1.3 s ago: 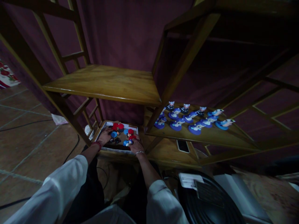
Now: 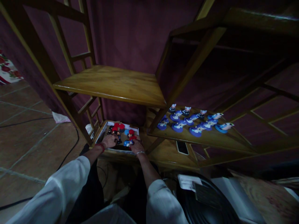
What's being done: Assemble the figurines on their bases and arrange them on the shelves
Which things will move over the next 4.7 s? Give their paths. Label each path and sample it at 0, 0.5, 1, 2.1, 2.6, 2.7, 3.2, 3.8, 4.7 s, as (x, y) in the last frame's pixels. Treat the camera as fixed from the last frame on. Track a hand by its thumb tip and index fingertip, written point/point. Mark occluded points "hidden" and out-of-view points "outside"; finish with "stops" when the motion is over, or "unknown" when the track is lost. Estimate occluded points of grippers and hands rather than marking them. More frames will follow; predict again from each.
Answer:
left hand: (116, 141)/(119, 141) (117, 143)/(119, 140) (115, 142)/(121, 136) (119, 141)/(120, 138) (118, 141)/(122, 138) (119, 142)/(122, 138) (120, 143)/(124, 139) (122, 143)/(126, 140) (124, 144)/(126, 138)

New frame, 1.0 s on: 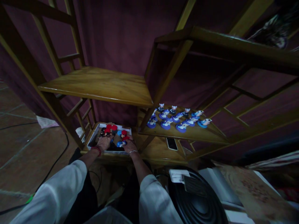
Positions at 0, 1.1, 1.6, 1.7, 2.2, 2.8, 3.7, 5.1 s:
small blue and white figurine: (124, 143) (124, 143) (124, 141) (124, 141) (123, 140) (122, 140) stops
left hand: (108, 143)/(114, 137) (112, 142)/(113, 139) (111, 142)/(114, 139) (111, 143)/(115, 139) (113, 143)/(117, 140) (114, 144)/(119, 140) (117, 144)/(118, 138) (113, 144)/(114, 136)
right hand: (124, 146)/(123, 142) (124, 146)/(122, 142) (124, 143)/(123, 139) (124, 143)/(123, 139) (123, 142)/(122, 137) (121, 142)/(121, 137) (119, 142)/(121, 137) (118, 140)/(120, 136)

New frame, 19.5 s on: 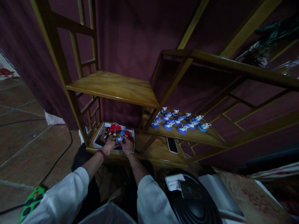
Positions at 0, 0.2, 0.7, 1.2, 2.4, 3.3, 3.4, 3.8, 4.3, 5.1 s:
small blue and white figurine: (121, 140) (122, 140) (122, 139) (122, 140) (121, 140) (122, 139) (121, 138) (123, 137) (126, 139) (140, 146)
round blue figurine base: (118, 141) (119, 140) (118, 140) (118, 140) (118, 140) (118, 139) (118, 139) (120, 139) (124, 141) (139, 149)
left hand: (119, 142)/(120, 139) (119, 142)/(120, 140) (119, 141)/(120, 139) (118, 142)/(119, 140) (119, 141)/(119, 139) (119, 140)/(119, 138) (118, 141)/(119, 138) (120, 142)/(121, 137) (126, 145)/(127, 140) (140, 153)/(141, 146)
right hand: (120, 141)/(120, 136) (120, 141)/(120, 137) (120, 140)/(121, 136) (120, 141)/(120, 137) (120, 141)/(121, 136) (120, 141)/(121, 136) (120, 141)/(121, 136) (122, 139)/(123, 134) (126, 142)/(126, 138) (140, 152)/(140, 146)

